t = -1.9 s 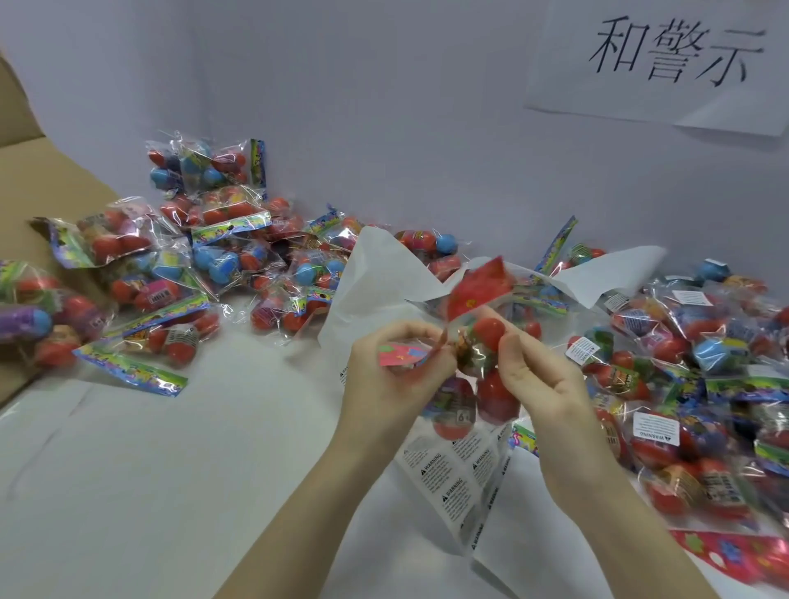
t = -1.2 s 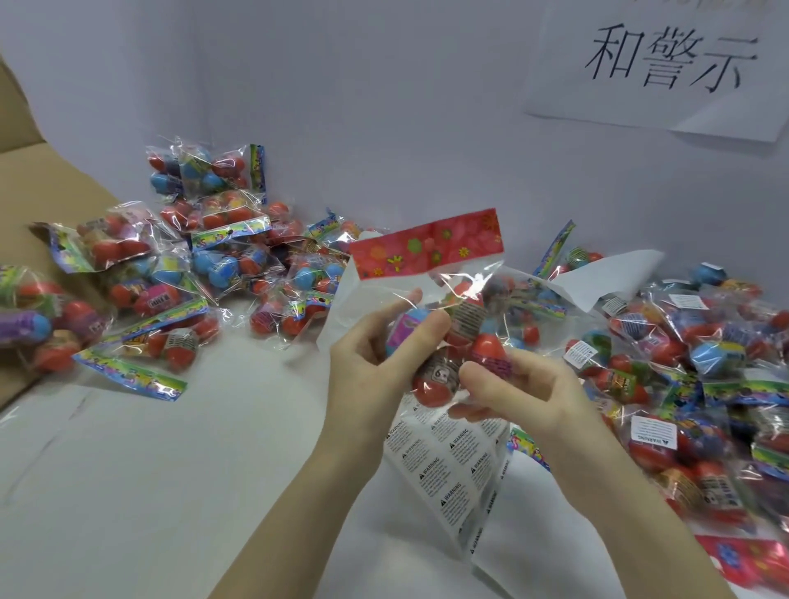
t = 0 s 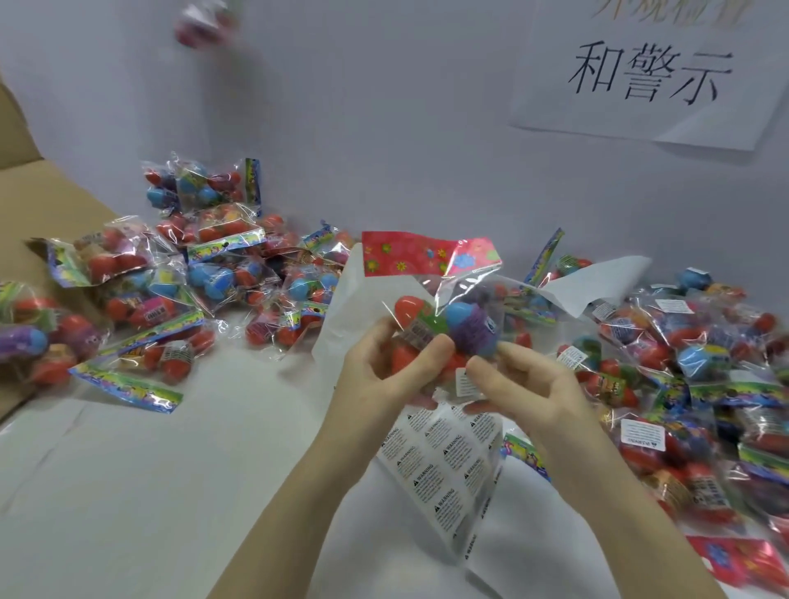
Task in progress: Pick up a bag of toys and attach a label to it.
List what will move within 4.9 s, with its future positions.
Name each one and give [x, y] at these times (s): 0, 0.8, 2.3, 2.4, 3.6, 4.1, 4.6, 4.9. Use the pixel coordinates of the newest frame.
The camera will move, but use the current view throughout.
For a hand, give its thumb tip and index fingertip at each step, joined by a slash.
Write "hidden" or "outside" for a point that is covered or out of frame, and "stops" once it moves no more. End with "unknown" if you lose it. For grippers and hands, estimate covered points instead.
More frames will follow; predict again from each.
toy egg bag with red floral header: [438, 319] [758, 475] stops
bag of red and orange toy eggs with blue header: [153, 366] [157, 364] [483, 363] [513, 330] [513, 402] [488, 403] [485, 347] [499, 337]
left hand: [450, 343]/[447, 329] [213, 375]/[158, 367] unknown
right hand: [450, 366]/[441, 350] [503, 336]/[563, 273] [486, 372]/[476, 347] [516, 350]/[504, 318] [485, 342]/[479, 335] [517, 334]/[477, 330] [477, 368]/[471, 336] [542, 332]/[487, 321]

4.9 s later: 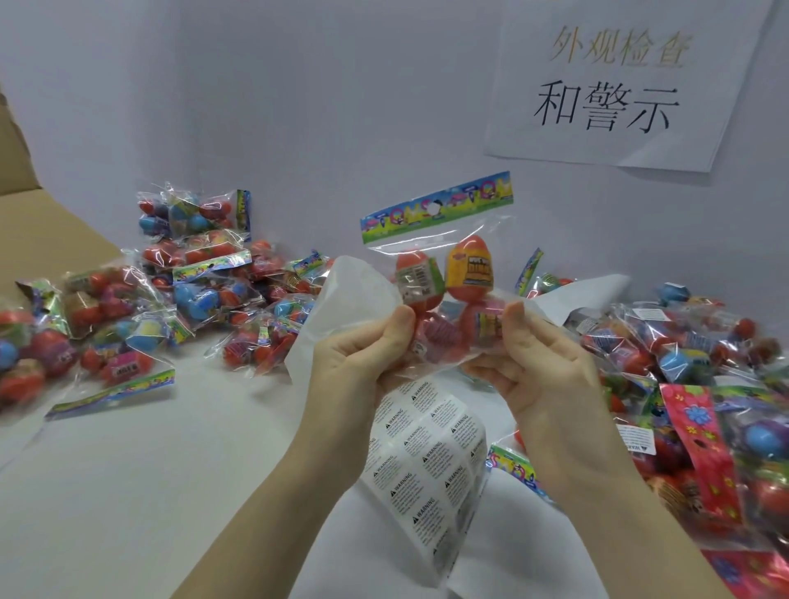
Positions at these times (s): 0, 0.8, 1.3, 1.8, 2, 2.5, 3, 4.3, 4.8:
bag of red and orange toy eggs with blue header: [446, 282] [418, 297] [414, 293] [410, 284] [444, 308] [408, 300] [405, 296] [331, 269] [331, 268]
white sheet of warning labels: [413, 438] [413, 438] [413, 438] [413, 438] [413, 438] [413, 438] [413, 438] [413, 438] [416, 397]
left hand: [415, 313]/[455, 325] [445, 326]/[459, 299] [432, 320]/[445, 300] [446, 313]/[432, 296] [422, 294]/[455, 312] [443, 327]/[425, 283] [441, 342]/[424, 292] [366, 291]/[377, 282] unknown
right hand: [506, 308]/[457, 309] [476, 307]/[476, 279] [499, 322]/[475, 324] [465, 329]/[472, 308] [452, 332]/[466, 315] [456, 319]/[465, 298] [475, 327]/[462, 325] [447, 335]/[460, 305] [449, 360]/[451, 348]

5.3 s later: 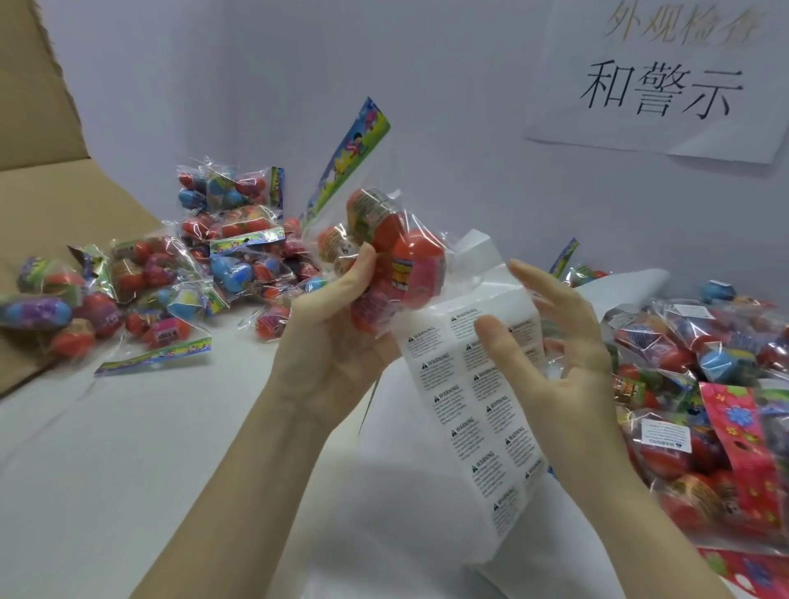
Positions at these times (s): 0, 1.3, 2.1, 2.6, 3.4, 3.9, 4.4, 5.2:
bag of red and orange toy eggs with blue header: [376, 241] [419, 270] [341, 232] [449, 285] [448, 276] [449, 280] [459, 280] [463, 276]
white sheet of warning labels: [475, 383] [463, 422] [434, 424] stops
small white warning label: [427, 341] [449, 368] [546, 313] [503, 330] [489, 329] [496, 336] [500, 324] hidden
left hand: [380, 255]/[426, 251] [425, 270]/[462, 268] [372, 245]/[367, 244] [475, 296]/[485, 288] [491, 333]/[478, 295] [490, 341]/[482, 304] [502, 308]/[466, 285] [475, 320]/[472, 292]
right hand: [475, 322]/[496, 266] [484, 343]/[477, 347] [534, 324]/[555, 302] [521, 322]/[497, 315] [481, 320]/[505, 266] [522, 316]/[481, 311] [517, 312]/[505, 290] [511, 317]/[482, 312]

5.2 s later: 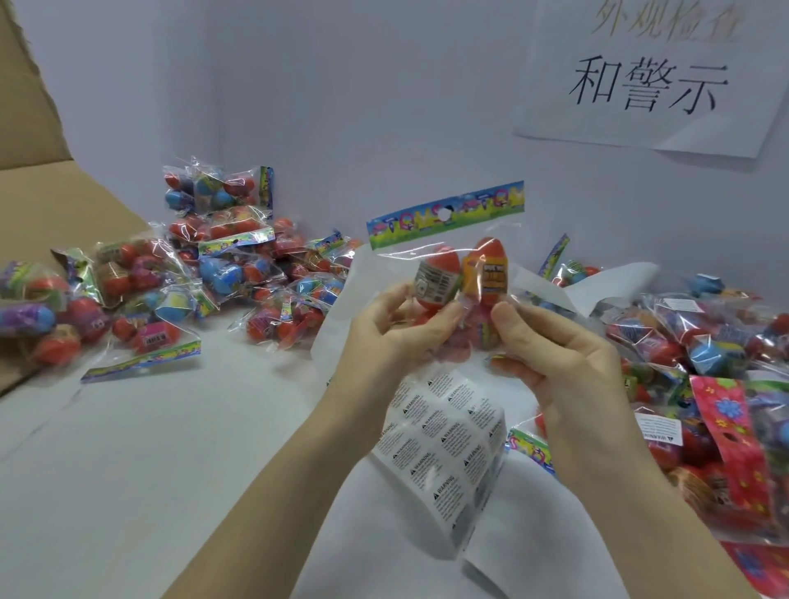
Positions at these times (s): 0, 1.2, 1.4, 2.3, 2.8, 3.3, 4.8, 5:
bag of red and orange toy eggs with blue header: [454, 274] [754, 419] stops
bag of red and blue toy eggs with blue header: [149, 329] [149, 329] [146, 330] [513, 271] [491, 322] [511, 347] [457, 321] [460, 323]
left hand: [466, 318]/[463, 290] [227, 301]/[187, 290] [191, 345]/[143, 329] [437, 169]/[489, 242] [492, 317]/[485, 331] [521, 383]/[500, 364] [476, 322]/[495, 311] [479, 302]/[489, 308]
right hand: [502, 315]/[473, 310] [452, 372]/[469, 319] [449, 362]/[463, 328] [484, 361]/[459, 316] [493, 324]/[466, 304] [510, 351]/[500, 331] [463, 328]/[475, 283] [478, 329]/[465, 300]

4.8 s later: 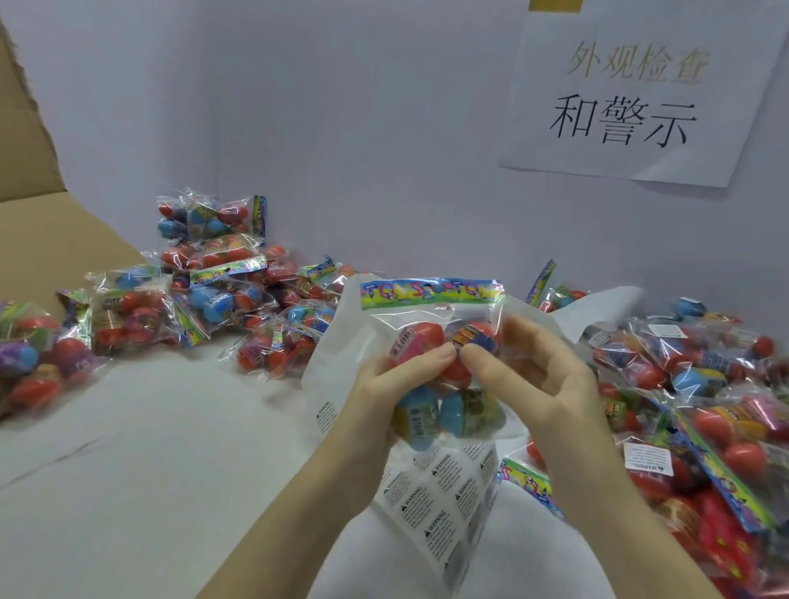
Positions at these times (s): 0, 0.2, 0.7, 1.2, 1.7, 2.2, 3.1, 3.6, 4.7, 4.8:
bag of red and blue toy eggs with blue header: [441, 364] [444, 367] [448, 367] [460, 321] [460, 310] [409, 318] [464, 314] [411, 318] [308, 308] [314, 314]
white sheet of warning labels: [425, 472] [425, 472] [425, 472] [425, 472] [425, 472] [425, 472] [425, 472] [425, 472] [425, 472] [397, 445]
left hand: [463, 356]/[483, 343] [466, 336]/[477, 340] [463, 348]/[458, 342] [475, 344]/[464, 354] [458, 329]/[427, 302] [421, 327]/[439, 306] [476, 335]/[458, 326] [449, 342]/[456, 323] [332, 292]/[352, 299] [337, 298]/[356, 310]
right hand: [451, 362]/[463, 315] [465, 363]/[453, 334] [464, 361]/[455, 326] [451, 400]/[449, 347] [457, 352]/[458, 320] [459, 337]/[481, 302] [508, 332]/[505, 329] [479, 336]/[476, 310] [418, 398]/[447, 359] [423, 403]/[433, 380]

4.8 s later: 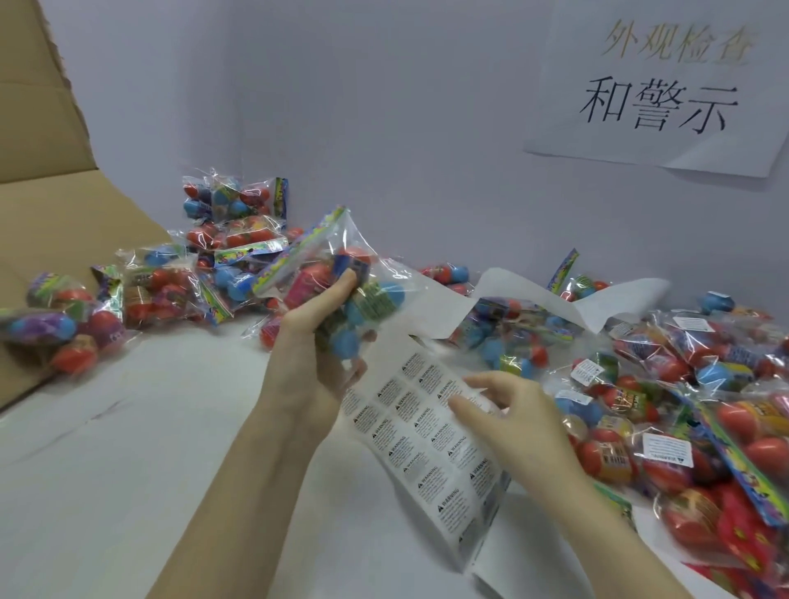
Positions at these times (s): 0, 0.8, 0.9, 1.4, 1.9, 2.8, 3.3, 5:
bag of red and blue toy eggs with blue header: [345, 290] [390, 293] [387, 292] [395, 304] [405, 314] [394, 305] [393, 290] [424, 296]
white sheet of warning labels: [419, 422] [461, 405] [461, 407] [464, 424] [468, 429] [462, 416] [443, 429] [443, 429]
small white warning label: hidden [444, 358] [449, 360] [451, 369] [453, 373] [453, 351] [550, 298] [577, 313]
left hand: [364, 278]/[381, 291] [377, 276]/[407, 269] [371, 270]/[401, 268] [403, 295]/[428, 283] [414, 303]/[442, 293] [395, 287]/[413, 281] [436, 296]/[437, 294] [454, 328]/[467, 305]
right hand: [442, 386]/[452, 364] [458, 343]/[454, 309] [454, 348]/[449, 321] [468, 345]/[468, 331] [477, 348]/[477, 342] [463, 354]/[469, 357] [465, 357]/[560, 301] [494, 345]/[575, 308]

